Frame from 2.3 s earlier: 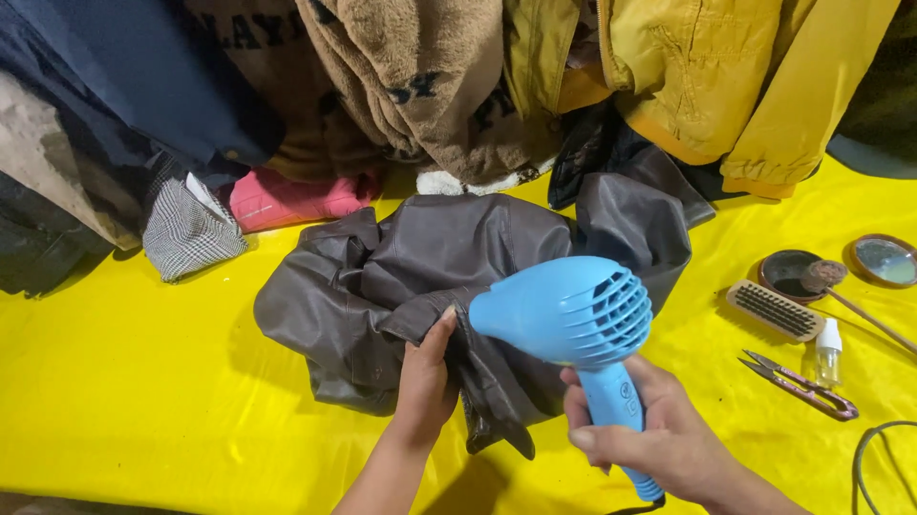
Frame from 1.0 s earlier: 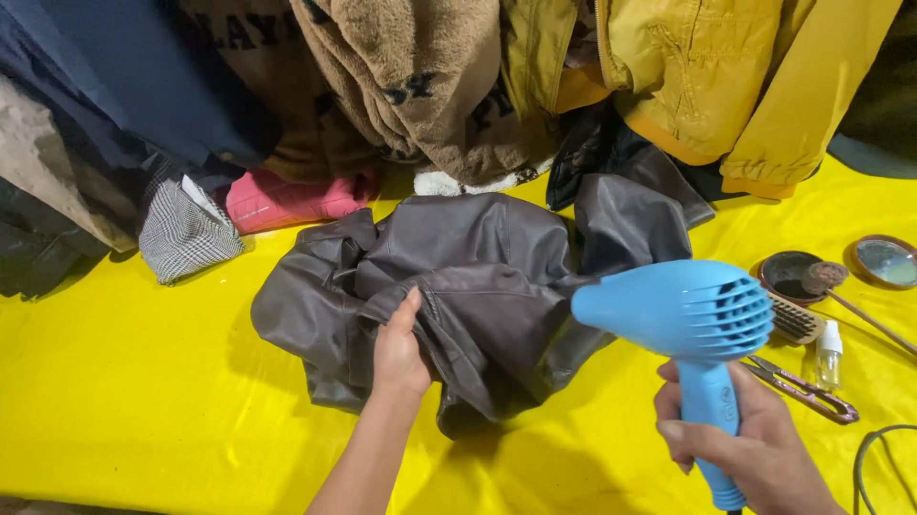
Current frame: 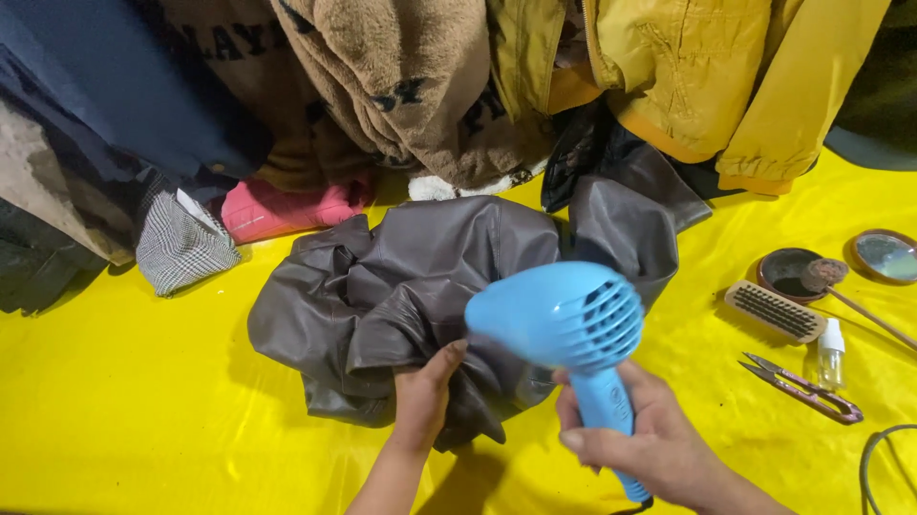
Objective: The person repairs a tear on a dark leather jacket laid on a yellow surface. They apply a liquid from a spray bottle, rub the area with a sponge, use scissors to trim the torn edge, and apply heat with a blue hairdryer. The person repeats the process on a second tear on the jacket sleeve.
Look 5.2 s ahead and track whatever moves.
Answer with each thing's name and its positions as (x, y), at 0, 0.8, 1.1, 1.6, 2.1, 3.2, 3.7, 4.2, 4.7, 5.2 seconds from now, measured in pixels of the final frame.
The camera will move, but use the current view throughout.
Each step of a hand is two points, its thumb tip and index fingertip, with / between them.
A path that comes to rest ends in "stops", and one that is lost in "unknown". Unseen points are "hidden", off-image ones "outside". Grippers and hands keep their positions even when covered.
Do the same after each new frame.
blue hairdryer: (573, 336) (581, 350) (654, 312) (675, 340) (537, 284) (178, 369) (223, 367) stops
dark leather jacket: (451, 293) (450, 297) (452, 296) (454, 296) (431, 299) (451, 309) (451, 309) (444, 313) (431, 263) (423, 277)
left hand: (460, 339)/(423, 313) (454, 331)/(404, 313) (451, 342)/(447, 325) (452, 318)/(460, 309) (470, 344)/(473, 341) (171, 387)/(209, 387) (213, 375)/(237, 378) (227, 376)/(202, 399) (406, 295)/(381, 281) (329, 341)/(337, 301)
right hand: (565, 436)/(559, 382) (578, 441)/(571, 391) (621, 397)/(629, 352) (642, 433)/(639, 379) (501, 383)/(509, 333) unknown

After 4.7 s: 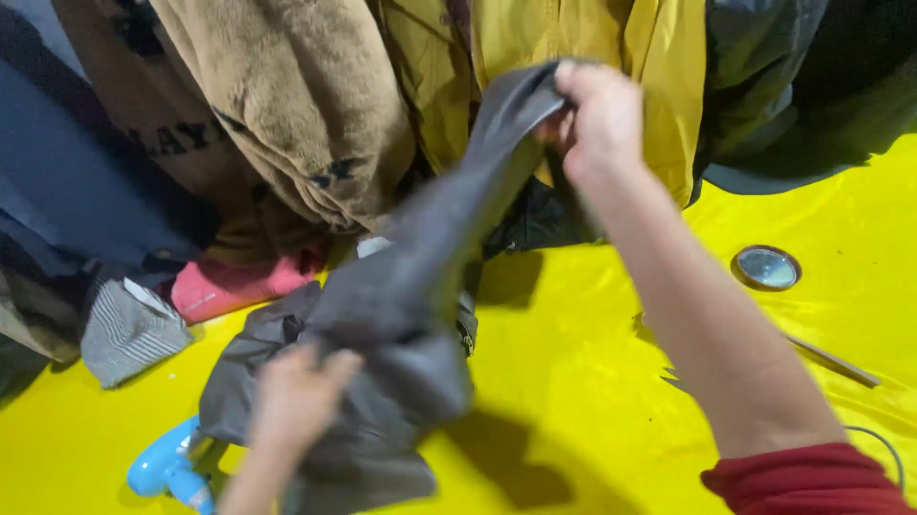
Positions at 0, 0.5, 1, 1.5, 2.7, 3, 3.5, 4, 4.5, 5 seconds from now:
dark leather jacket: (380, 322) (372, 336) (388, 349) (380, 344) (414, 384) (411, 388) (397, 380) stops
left hand: (351, 356)/(328, 346) (277, 412)/(285, 371) (281, 388)/(283, 378) (262, 347)/(240, 325) (447, 491)/(451, 455) (448, 380)/(455, 332) (372, 345)/(359, 317) (494, 451)/(487, 396) (469, 433)/(424, 338) (448, 412)/(421, 371)
right hand: (551, 79)/(562, 84) (559, 122)/(575, 104) (559, 191)/(572, 171) (561, 231)/(567, 226) (608, 244)/(600, 255) (518, 306)/(514, 269) (543, 287)/(541, 266) (511, 333)/(502, 292) (539, 280)/(520, 269) (567, 282)/(559, 250)

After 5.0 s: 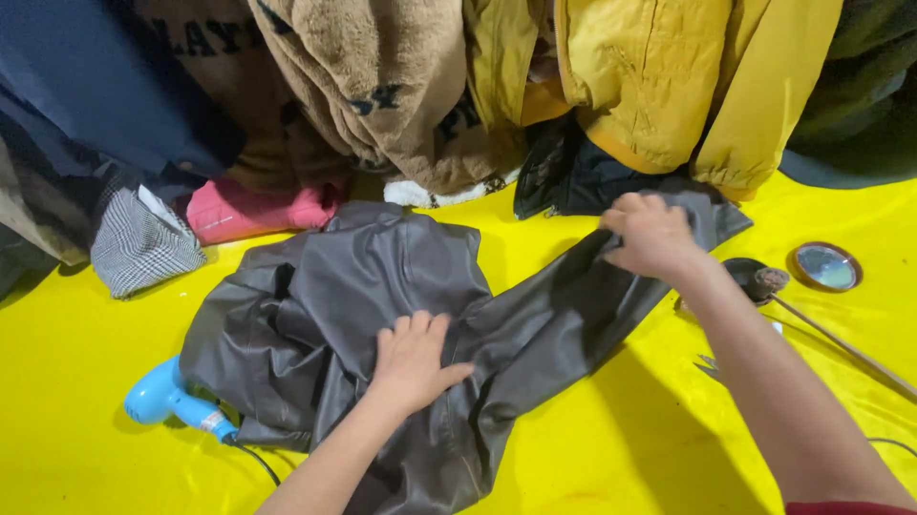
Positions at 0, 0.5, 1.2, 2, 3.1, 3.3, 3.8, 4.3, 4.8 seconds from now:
dark leather jacket: (415, 329) (412, 333) (418, 328) (403, 344) stops
sponge dauber on a wooden stick: (828, 333) (828, 333) (828, 333) (828, 333) (538, 413) (543, 341) (556, 312) (545, 329) (513, 339)
left hand: (472, 375)/(446, 331) (450, 370)/(434, 383) (447, 441)/(455, 439) (496, 491)/(490, 433) outside/(528, 470) outside/(530, 471) outside/(528, 473) outside/(526, 472) (527, 514)/(530, 478)
right hand: (608, 260)/(604, 226) (641, 180)/(622, 174) (670, 208)/(684, 182) (718, 237)/(714, 228) (488, 462)/(463, 445) (501, 354)/(485, 346) (509, 310)/(497, 307) (502, 338)/(491, 331) (469, 375)/(455, 373)

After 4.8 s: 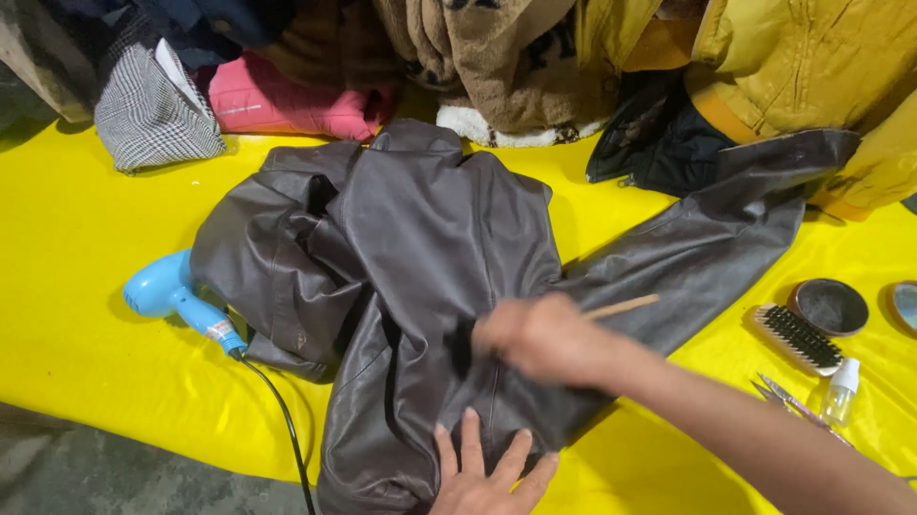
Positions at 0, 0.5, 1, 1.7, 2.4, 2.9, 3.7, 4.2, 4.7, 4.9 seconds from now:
sponge dauber on a wooden stick: (576, 318) (561, 319) (608, 311) (559, 406) (615, 321) (586, 368) (628, 314) (630, 308) (571, 370) (603, 279)
left hand: (539, 492)/(548, 458) (477, 428)/(444, 307) (465, 465)/(459, 326) (449, 449)/(459, 327) (468, 457)/(470, 345) outside/(499, 493) outside/(494, 503) outside/(488, 502) stops
right hand: (503, 341)/(488, 335) (497, 338)/(479, 335) (534, 325)/(515, 313) (494, 433)/(471, 428) (547, 301)/(542, 289) (515, 371)/(498, 366) (546, 309)/(530, 300) (551, 299)/(530, 291) (506, 388)/(491, 381) (528, 286)/(518, 280)

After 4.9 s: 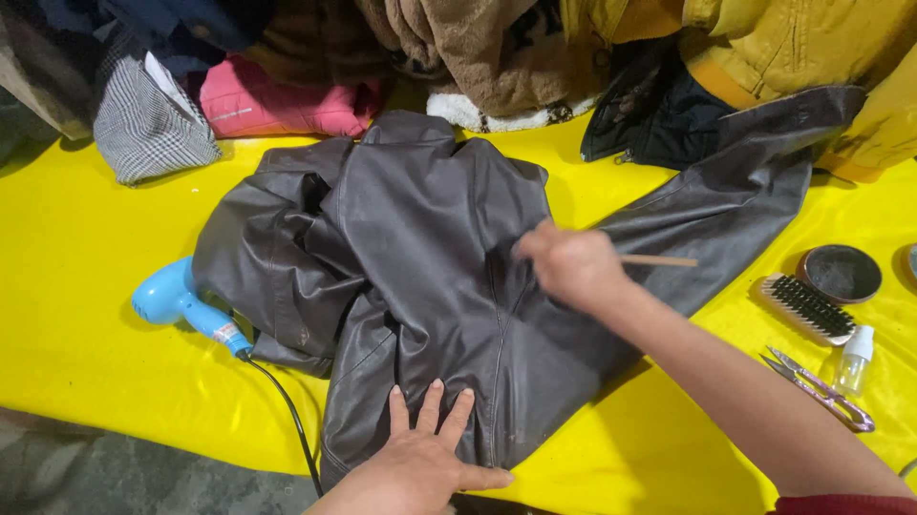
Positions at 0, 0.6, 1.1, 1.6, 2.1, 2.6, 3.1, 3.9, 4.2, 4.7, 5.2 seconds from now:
sponge dauber on a wooden stick: (609, 257) (569, 346) (589, 359) (584, 303) (598, 311) (618, 326) (601, 349) (589, 352) (584, 382) (593, 372) (593, 353)
left hand: (459, 509)/(505, 488) (486, 505)/(510, 486) (475, 508)/(508, 486) (467, 514)/(508, 485) (463, 514)/(507, 486) outside/(515, 469) (481, 440)/(474, 322) (476, 438)/(491, 316) (476, 442)/(492, 318) (474, 441)/(488, 324) (480, 441)/(487, 325)
right hand: (535, 269)/(524, 263) (506, 360)/(490, 355) (524, 375)/(508, 367) (517, 322)/(501, 321) (520, 320)/(505, 319) (540, 340)/(524, 337) (534, 352)/(516, 344) (522, 356)/(509, 351) (515, 396)/(500, 393) (512, 412)/(505, 411) (519, 372)/(518, 373)

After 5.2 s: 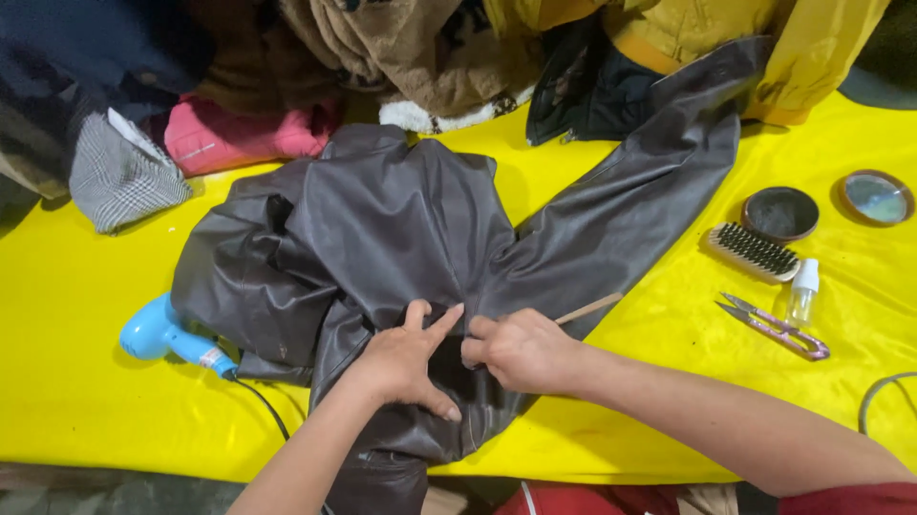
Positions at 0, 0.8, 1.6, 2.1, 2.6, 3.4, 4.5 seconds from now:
sponge dauber on a wooden stick: (547, 323) outside (854, 259) stops
small clear spray bottle: (802, 292) (802, 292) (817, 290) (607, 269) (538, 274) (520, 259) (469, 341)
right hand: (488, 354)/(488, 355) (825, 195)/(835, 177) (805, 299)/(833, 250) (607, 287)/(597, 210) (512, 296)/(499, 249) (511, 268)/(493, 237) (467, 339)/(436, 315)

